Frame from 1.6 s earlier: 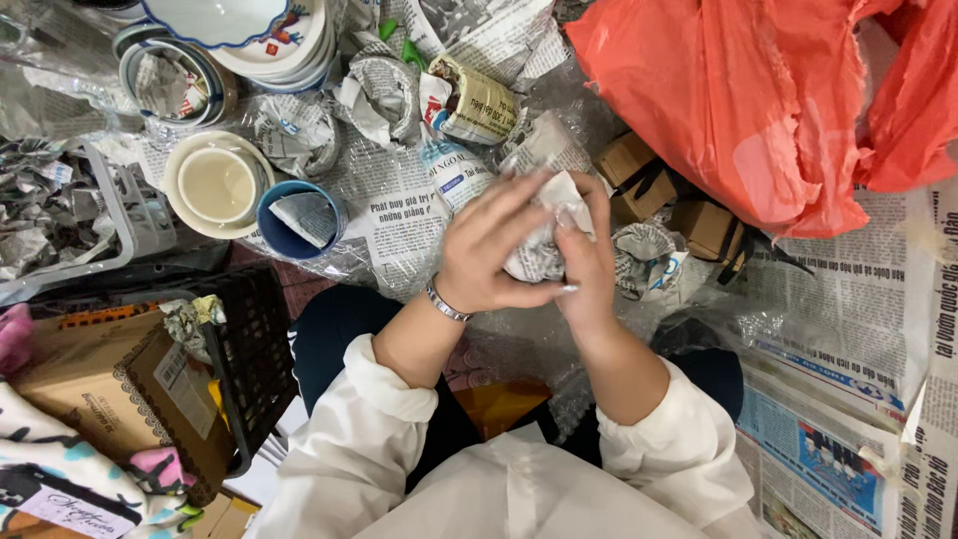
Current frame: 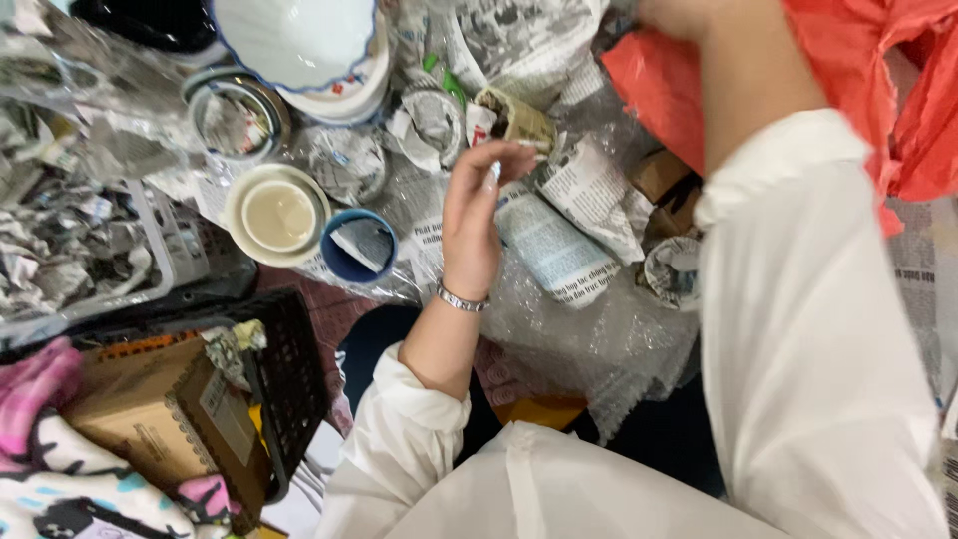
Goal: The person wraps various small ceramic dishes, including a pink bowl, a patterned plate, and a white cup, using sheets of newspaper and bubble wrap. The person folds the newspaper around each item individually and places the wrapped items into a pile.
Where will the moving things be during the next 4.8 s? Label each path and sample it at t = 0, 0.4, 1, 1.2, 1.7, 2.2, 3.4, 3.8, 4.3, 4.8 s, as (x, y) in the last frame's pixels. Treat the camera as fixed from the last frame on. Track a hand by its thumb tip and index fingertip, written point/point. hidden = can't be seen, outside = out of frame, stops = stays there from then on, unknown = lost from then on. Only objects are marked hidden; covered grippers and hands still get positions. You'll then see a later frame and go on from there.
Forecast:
newspaper sheet with blue band: (362, 243) (362, 243) (362, 243) (362, 243) (362, 243) (362, 243) (573, 322) (723, 356) (468, 299) (486, 348)
left hand: (493, 179)/(508, 148) (495, 171)/(507, 140) (552, 260)/(553, 240) (553, 344)/(547, 309) (547, 338)/(520, 312) (467, 289)/(447, 270) (576, 373)/(568, 304) (477, 320)/(495, 278) (422, 347)/(436, 316) (505, 373)/(520, 339)

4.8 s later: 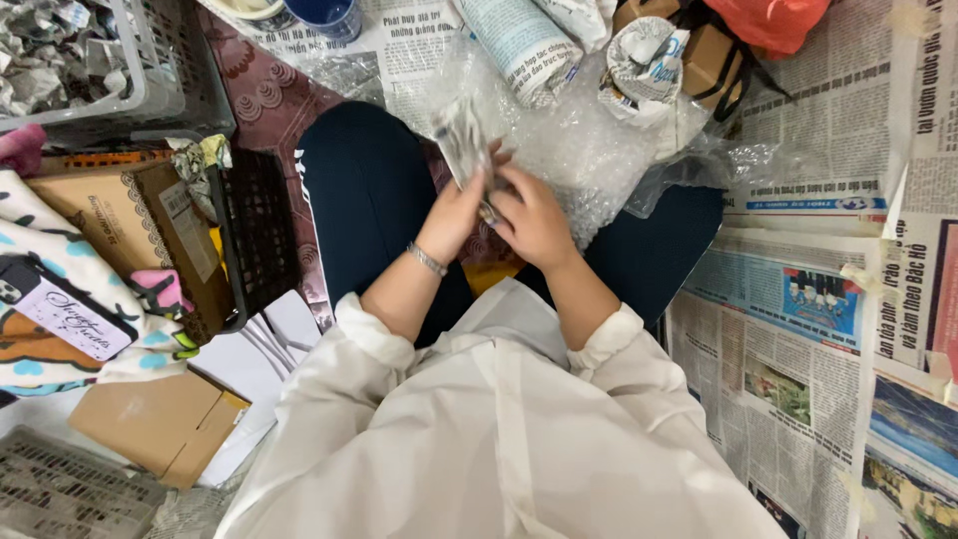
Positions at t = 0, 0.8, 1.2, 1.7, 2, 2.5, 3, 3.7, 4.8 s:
newspaper sheet with blue band: (464, 147) (481, 138) (505, 134) (502, 145) (872, 240) (483, 164) (517, 153) (525, 140) (539, 133)
left hand: (482, 167)/(500, 145) (493, 153)/(507, 131) (502, 159)/(454, 117) (498, 158)/(502, 147) (432, 140)/(458, 140) (461, 161)/(471, 150) (528, 200)/(503, 134) (517, 185)/(498, 129) (524, 187)/(493, 159)
right hand: (494, 221)/(493, 194) (515, 182)/(519, 152) (558, 168)/(538, 159) (508, 190)/(521, 141) (550, 101)/(558, 45) (496, 195)/(495, 154) (533, 196)/(524, 189) (556, 180)/(540, 196) (568, 187)/(549, 194)

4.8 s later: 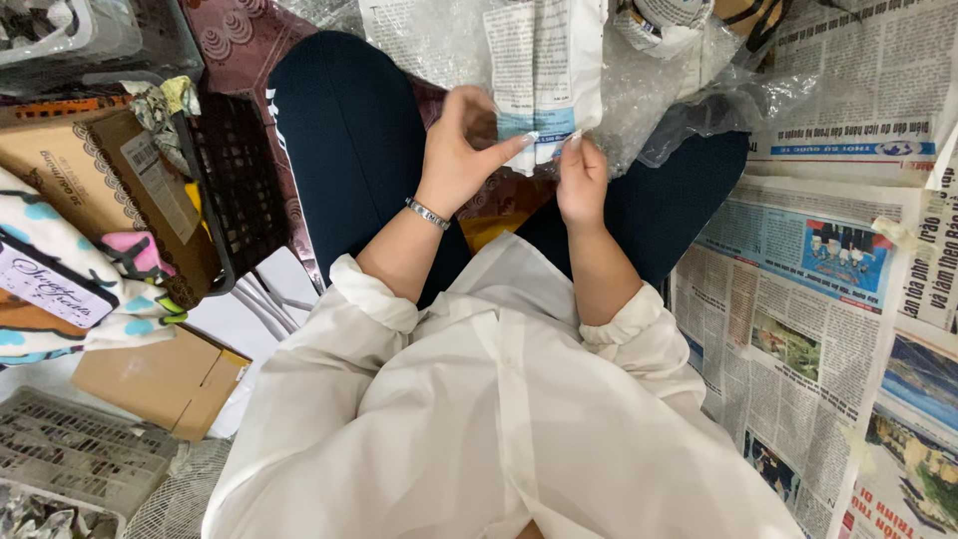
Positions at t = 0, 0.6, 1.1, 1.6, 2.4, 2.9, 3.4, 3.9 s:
newspaper sheet with blue band: (542, 78) (559, 86) (563, 82) (531, 85) (563, 97) (605, 164) (700, 202) (659, 230)
left hand: (525, 140)/(491, 108) (515, 133)/(497, 101) (465, 95)/(460, 100) (471, 99)/(475, 117) (521, 154)/(533, 119) (466, 104)/(488, 104) (622, 330)/(661, 312) (653, 267)/(672, 232)
right hand: (572, 140)/(552, 148) (591, 137)/(569, 154) (656, 124)/(631, 109) (518, 176)/(558, 118) (546, 154)/(547, 143) (719, 150)/(731, 135) (751, 229)/(749, 235) (654, 286)/(654, 293)

